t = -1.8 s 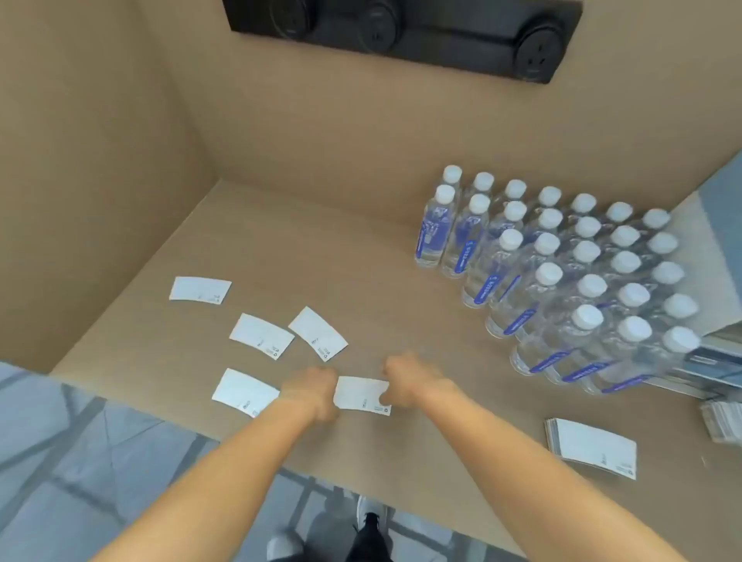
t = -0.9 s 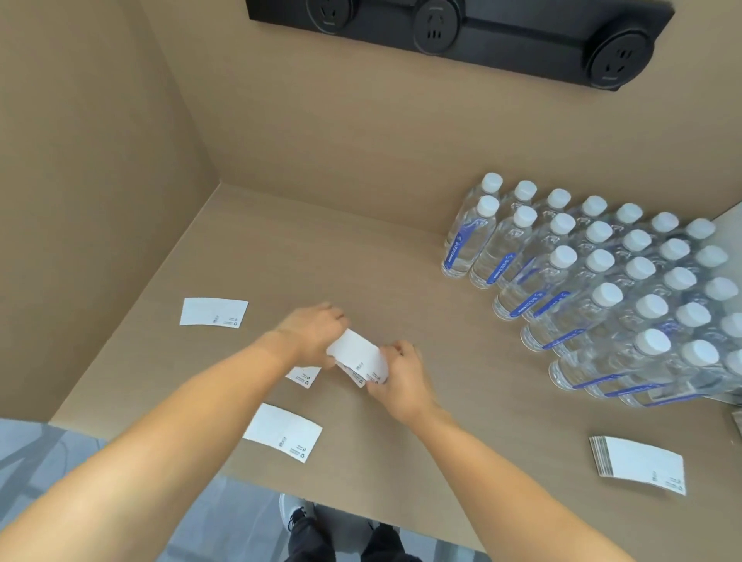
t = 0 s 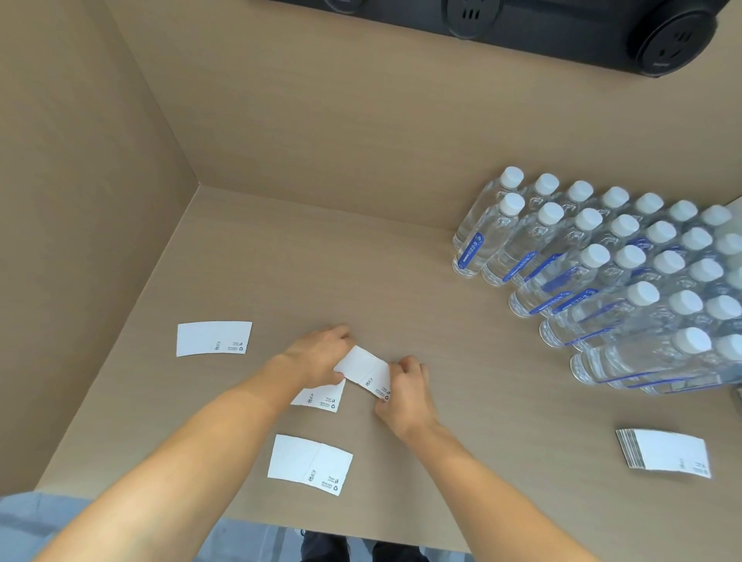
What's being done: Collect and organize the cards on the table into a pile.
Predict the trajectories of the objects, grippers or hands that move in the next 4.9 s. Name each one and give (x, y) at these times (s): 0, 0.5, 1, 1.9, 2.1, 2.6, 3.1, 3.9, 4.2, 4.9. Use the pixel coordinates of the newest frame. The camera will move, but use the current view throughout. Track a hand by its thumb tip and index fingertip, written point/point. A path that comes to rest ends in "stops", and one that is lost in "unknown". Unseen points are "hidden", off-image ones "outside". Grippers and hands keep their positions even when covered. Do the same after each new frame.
white card: (319, 395) (319, 395) (319, 395) (319, 395) (304, 387) (306, 388) (306, 394) (376, 346) (382, 356) (374, 364)
left hand: (341, 369)/(345, 348) (349, 375)/(346, 356) (348, 370)/(350, 350) (280, 359)/(296, 331) (273, 373)/(290, 340) (280, 394)/(302, 354) (283, 402)/(290, 377) (357, 356)/(356, 328) (364, 366)/(361, 340) (355, 372)/(356, 349)
right hand: (392, 397)/(389, 382) (410, 382)/(401, 365) (412, 377)/(401, 362) (345, 371)/(352, 354) (326, 379)/(337, 365) (330, 410)/(331, 386) (330, 415)/(335, 389) (402, 365)/(406, 340) (402, 376)/(407, 351) (399, 381)/(398, 359)

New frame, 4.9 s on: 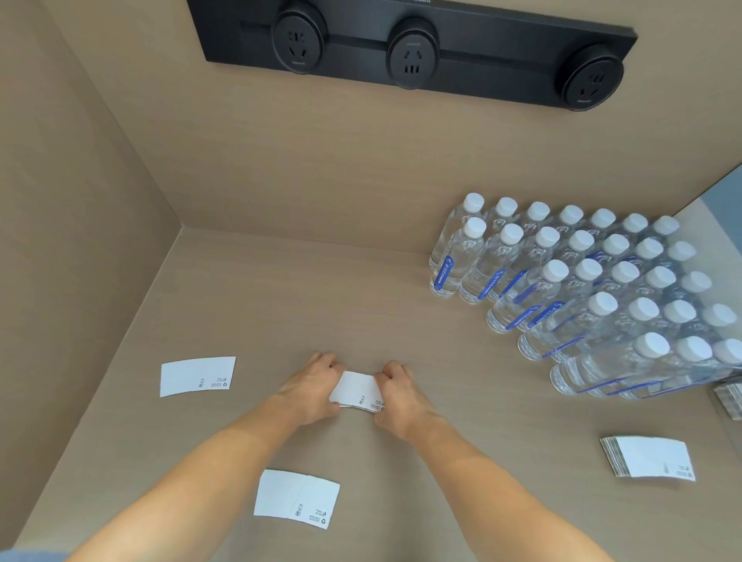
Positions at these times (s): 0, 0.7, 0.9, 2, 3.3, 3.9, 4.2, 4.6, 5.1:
white card: (357, 389) (357, 392) (357, 392) (350, 403) (350, 403) (350, 403) (350, 403) hidden hidden
white card: (297, 497) (297, 497) (297, 497) (297, 497) (297, 494) (310, 494) (330, 474) (355, 401) (359, 389)
left hand: (339, 399)/(339, 376) (319, 399)/(332, 383) (319, 396)/(330, 382) (245, 479)/(258, 456) (267, 508)/(268, 473) (282, 511)/(289, 470) (296, 486)/(301, 458) (329, 412)/(329, 386) (337, 396)/(335, 373)
right hand: (383, 405)/(381, 383) (395, 399)/(385, 385) (395, 400)/(383, 381) (309, 492)/(324, 461) (334, 523)/(330, 497) (327, 539)/(344, 497) (353, 515)/(363, 480) (382, 430)/(387, 402) (386, 406)/(389, 380)

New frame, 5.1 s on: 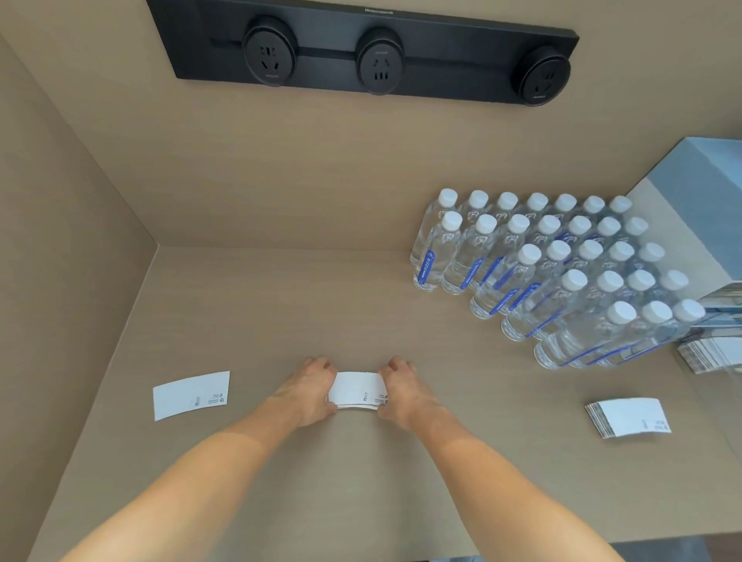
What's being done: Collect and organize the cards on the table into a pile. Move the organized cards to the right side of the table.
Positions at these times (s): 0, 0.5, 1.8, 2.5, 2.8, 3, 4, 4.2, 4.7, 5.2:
white card: (191, 394) (191, 394) (191, 394) (191, 394) (203, 393) (203, 393) (251, 383) (293, 375) (354, 382) hidden
left hand: (336, 397)/(332, 375) (325, 403)/(328, 388) (331, 413)/(330, 383) (219, 405)/(217, 381) (160, 410)/(169, 394) (159, 417)/(166, 393) (210, 404)/(211, 384) (247, 388)/(260, 372) (324, 396)/(325, 381) (335, 400)/(336, 381)
right hand: (385, 401)/(385, 376) (392, 401)/(385, 384) (396, 394)/(384, 382) (268, 404)/(277, 374) (234, 409)/(235, 383) (233, 398)/(227, 380) (277, 396)/(282, 374) (321, 394)/(325, 369) (384, 393)/(384, 369) (390, 402)/(388, 382)

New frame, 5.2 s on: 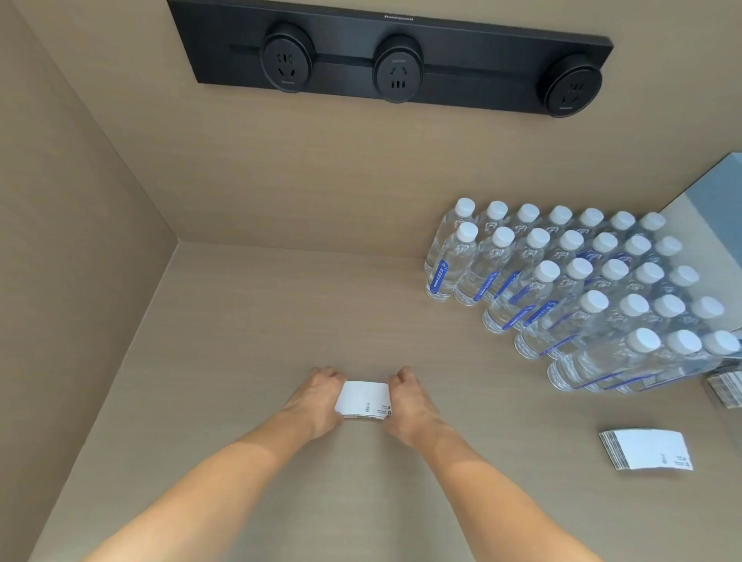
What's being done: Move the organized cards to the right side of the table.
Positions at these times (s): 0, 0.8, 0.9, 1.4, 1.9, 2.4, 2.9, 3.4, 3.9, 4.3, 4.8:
pile of white cards: (363, 400) (363, 402) (363, 404) (374, 414) (384, 453) outside outside outside (704, 515) (674, 448) (647, 447)
left hand: (338, 406)/(340, 387) (335, 408)/(340, 391) (334, 414)/(339, 393) (345, 431)/(343, 406) (352, 474)/(352, 438) outside/(427, 552) outside outside (681, 534)/(661, 491) (667, 472)/(643, 437) (639, 464)/(625, 442)
right hand: (393, 413)/(392, 392) (399, 407)/(389, 388) (400, 407)/(390, 391) (411, 419)/(400, 407) (425, 470)/(421, 436) outside outside outside outside/(735, 500) (720, 465)/(704, 445) (684, 460)/(663, 435)

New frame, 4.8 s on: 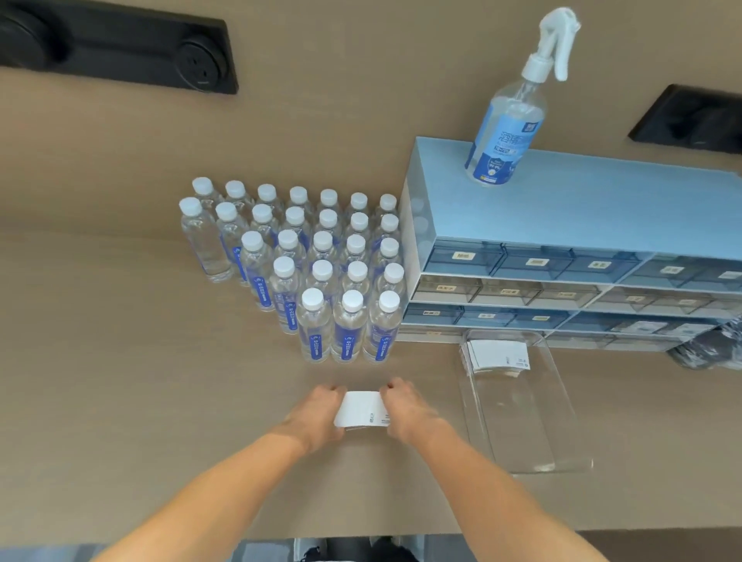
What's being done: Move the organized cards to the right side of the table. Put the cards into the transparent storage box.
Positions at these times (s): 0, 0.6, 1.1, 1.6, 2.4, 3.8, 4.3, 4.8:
pile of white cards: (362, 409) (365, 410) (366, 412) (369, 413) (370, 411) (436, 376) (548, 403) (535, 399)
left hand: (342, 424)/(341, 405) (345, 437)/(340, 402) (361, 447)/(336, 395) (323, 355)/(338, 411) (361, 441)/(350, 404) (410, 394)/(410, 363) (526, 425)/(518, 397) (514, 422)/(502, 391)
right hand: (394, 420)/(388, 398) (402, 414)/(388, 394) (394, 444)/(387, 382) (385, 354)/(387, 384) (384, 435)/(383, 398) (473, 390)/(462, 369) (582, 418)/(570, 398) (568, 410)/(562, 397)

